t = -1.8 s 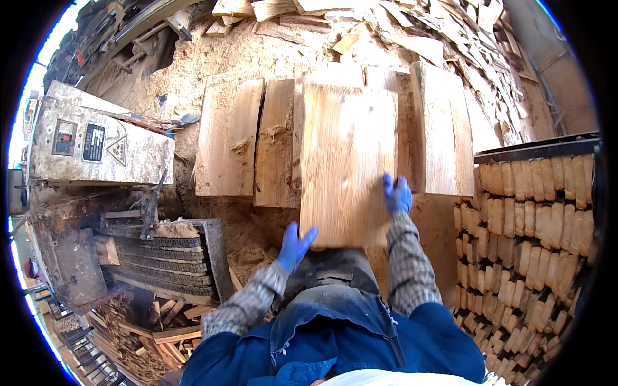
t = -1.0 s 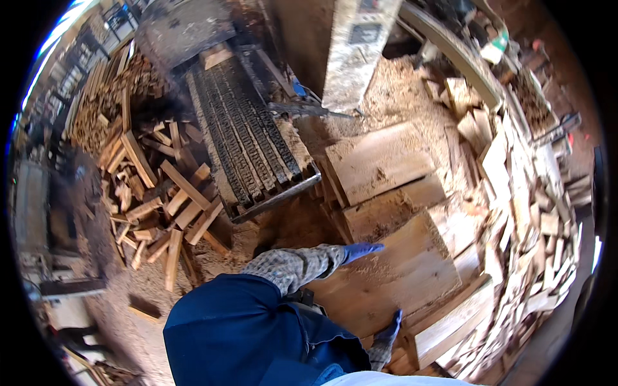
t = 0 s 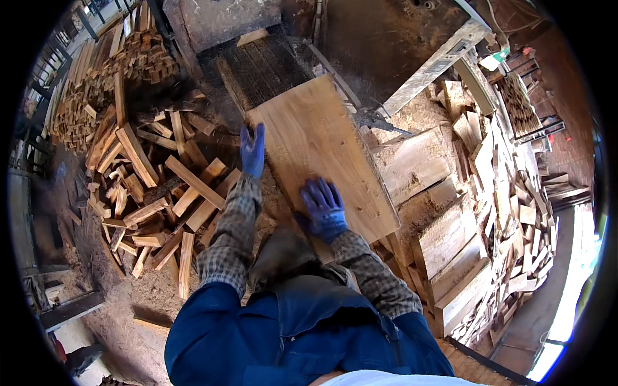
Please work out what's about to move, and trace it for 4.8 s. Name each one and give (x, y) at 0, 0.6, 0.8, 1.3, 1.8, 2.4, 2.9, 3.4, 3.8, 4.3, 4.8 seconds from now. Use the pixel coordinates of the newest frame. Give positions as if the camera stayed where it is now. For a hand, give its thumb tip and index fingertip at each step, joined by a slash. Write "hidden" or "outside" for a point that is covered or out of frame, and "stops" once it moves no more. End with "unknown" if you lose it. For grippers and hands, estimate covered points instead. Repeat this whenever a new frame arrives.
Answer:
wide wooden slab: (319, 159) (302, 163) (299, 157) (271, 125) (246, 88) (261, 69) (250, 63) (240, 56) stops
thick bark-edged wooden slab: (464, 297) (464, 297) (464, 297) (464, 297) (464, 297) (464, 297) (464, 297) (463, 289) (456, 288) (440, 285) (381, 236)
left hand: (261, 125)/(242, 122) (264, 166)/(243, 164) (250, 157)/(233, 155) (222, 114)/(217, 114) (207, 68)/(203, 71) (287, 97)/(286, 75) (283, 87)/(273, 71) (417, 297)/(409, 296) (426, 317)/(422, 318) (419, 276)/(411, 278) (383, 186)/(369, 177)
right hand: (298, 214)/(304, 188) (349, 211)/(357, 191) (345, 197)/(352, 183) (314, 148)/(320, 139) (278, 84)/(282, 82) (359, 183)/(369, 176) (358, 323)/(350, 326) (470, 288)/(476, 289) (488, 266)/(484, 273) (473, 279)/(465, 287) (422, 265)/(410, 270)

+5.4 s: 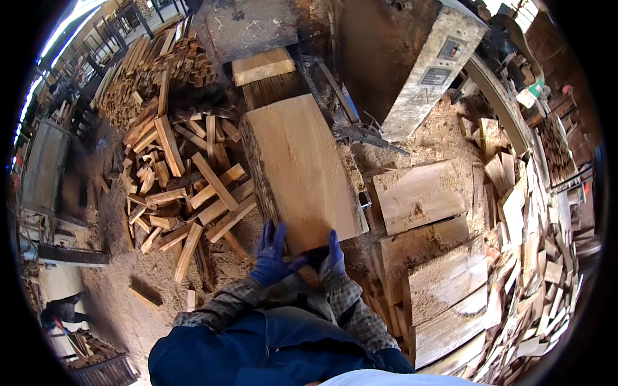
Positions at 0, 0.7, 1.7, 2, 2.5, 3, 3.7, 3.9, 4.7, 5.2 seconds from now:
thick bark-edged wooden slab: (301, 174) (282, 101) (287, 86) (280, 88) (273, 84) (277, 81) (268, 69) stops
sawdust-covered wooden slab: (446, 275) (446, 275) (446, 275) (446, 275) (446, 275) (446, 275) (451, 276) (430, 284) (402, 271) (336, 179)
left hand: (300, 252)/(284, 222) (282, 153)/(268, 126) (311, 111)/(300, 101) (311, 108)/(300, 99) (308, 101)/(297, 93) (306, 95)/(294, 86) (368, 267)/(373, 261) (370, 289)/(362, 293) (370, 234)/(373, 227) (291, 94)/(297, 92)
right hand: (334, 232)/(314, 233) (323, 235)/(318, 233) (340, 291)/(341, 297) (345, 289)/(345, 294) (330, 292)/(329, 294) (337, 301)/(334, 304) (424, 274)/(439, 266) (473, 260)/(482, 260) (451, 271)/(438, 282) (408, 257)/(408, 251)

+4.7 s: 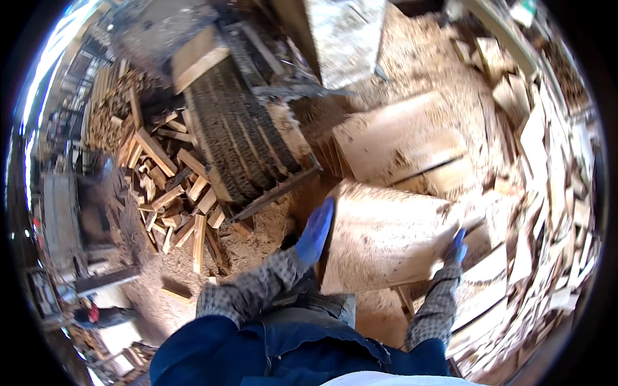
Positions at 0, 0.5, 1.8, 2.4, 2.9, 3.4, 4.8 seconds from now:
sawdust-covered wooden slab: (391, 236) (272, 148) (225, 81) (203, 70) stops
pale wooden slab: (481, 285) (481, 285) (481, 285) (481, 285) (461, 293) (454, 288) (256, 152)
left hand: (327, 203)/(335, 192) (189, 80)/(200, 74) (228, 127)/(216, 108) (293, 252)/(295, 245) (387, 302)/(386, 296) (393, 280)/(395, 294) (205, 145)/(191, 136)
right hand: (462, 228)/(448, 240) (384, 225)/(390, 214) (258, 152)/(259, 154) (340, 328)/(338, 332) (493, 282)/(504, 284) (502, 273)/(494, 283) (332, 207)/(315, 218)

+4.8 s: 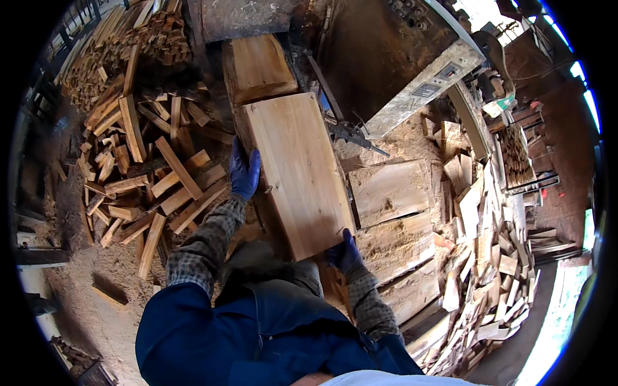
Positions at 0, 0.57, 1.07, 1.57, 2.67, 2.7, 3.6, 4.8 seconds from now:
pale wooden slab: (297, 174) (284, 148) (292, 131) (296, 106) (289, 93) (287, 93) (272, 78) (269, 77)
left hand: (259, 152)/(237, 136) (250, 119)/(229, 112) (293, 161)/(286, 135) (306, 164)/(300, 136) (292, 138)/(289, 111) (291, 137)/(288, 110) (290, 122)/(284, 96) (282, 98)/(277, 78)
right hand: (349, 230)/(330, 239) (329, 202)/(323, 212) (318, 188)/(313, 187) (331, 238)/(325, 241) (326, 249)/(327, 252) (327, 249)/(327, 253) (329, 243)/(328, 246) (310, 257)/(312, 262)

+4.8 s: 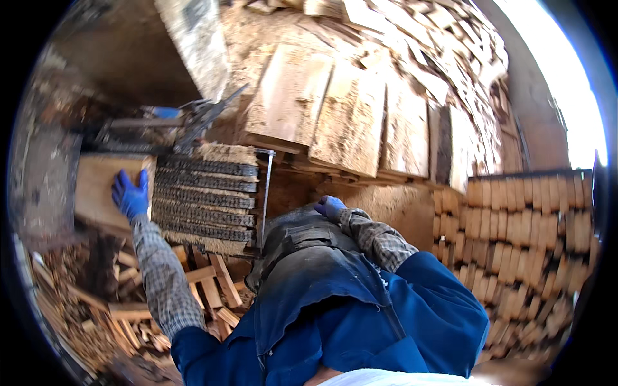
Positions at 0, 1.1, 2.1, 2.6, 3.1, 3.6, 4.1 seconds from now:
pale wooden slab: (114, 191) (104, 186) (89, 186) stops
narrow slab with dark knot: (458, 150) (458, 150) (477, 152) (460, 166) (449, 166) (410, 191) (263, 206)
left hand: (143, 172)/(122, 170) (124, 170)/(107, 168) (407, 178)/(400, 170) (441, 130)/(441, 116) (405, 130)/(387, 122) (357, 180)/(334, 181) (268, 220)/(231, 207)
right hand: (313, 207)/(319, 207) (375, 228)/(372, 234) (456, 191)/(448, 192) (424, 215)/(419, 219) (448, 198)/(437, 200) (424, 184)/(417, 185) (345, 189)/(327, 202)

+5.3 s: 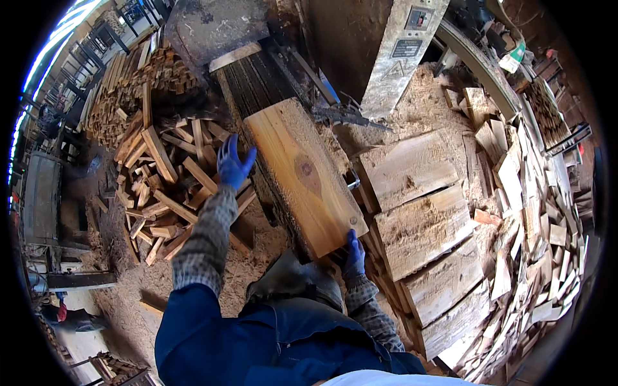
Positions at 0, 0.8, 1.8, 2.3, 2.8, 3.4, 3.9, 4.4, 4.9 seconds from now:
narrow slab with dark knot: (302, 176) (296, 166) (276, 146) (273, 130) (264, 100) (253, 96) (271, 120) (261, 85) (261, 74)
metal lever handle: (350, 118) (350, 118) (345, 133) (347, 135) (356, 130) (349, 121) stops
left hand: (254, 150)/(234, 134) (253, 146)/(232, 130) (308, 229)/(286, 189) (292, 203)/(279, 166) (272, 168)/(264, 134) (242, 108)/(236, 111) (264, 136)/(242, 133) (254, 90)/(231, 94) (271, 113)/(268, 95)
right hand: (353, 233)/(347, 231) (348, 228)/(344, 226) (405, 140)/(389, 141) (412, 134)/(396, 134) (396, 132)/(393, 136) (284, 129)/(298, 114) (310, 169)/(323, 164) (290, 117)/(287, 125) (359, 216)/(359, 216)

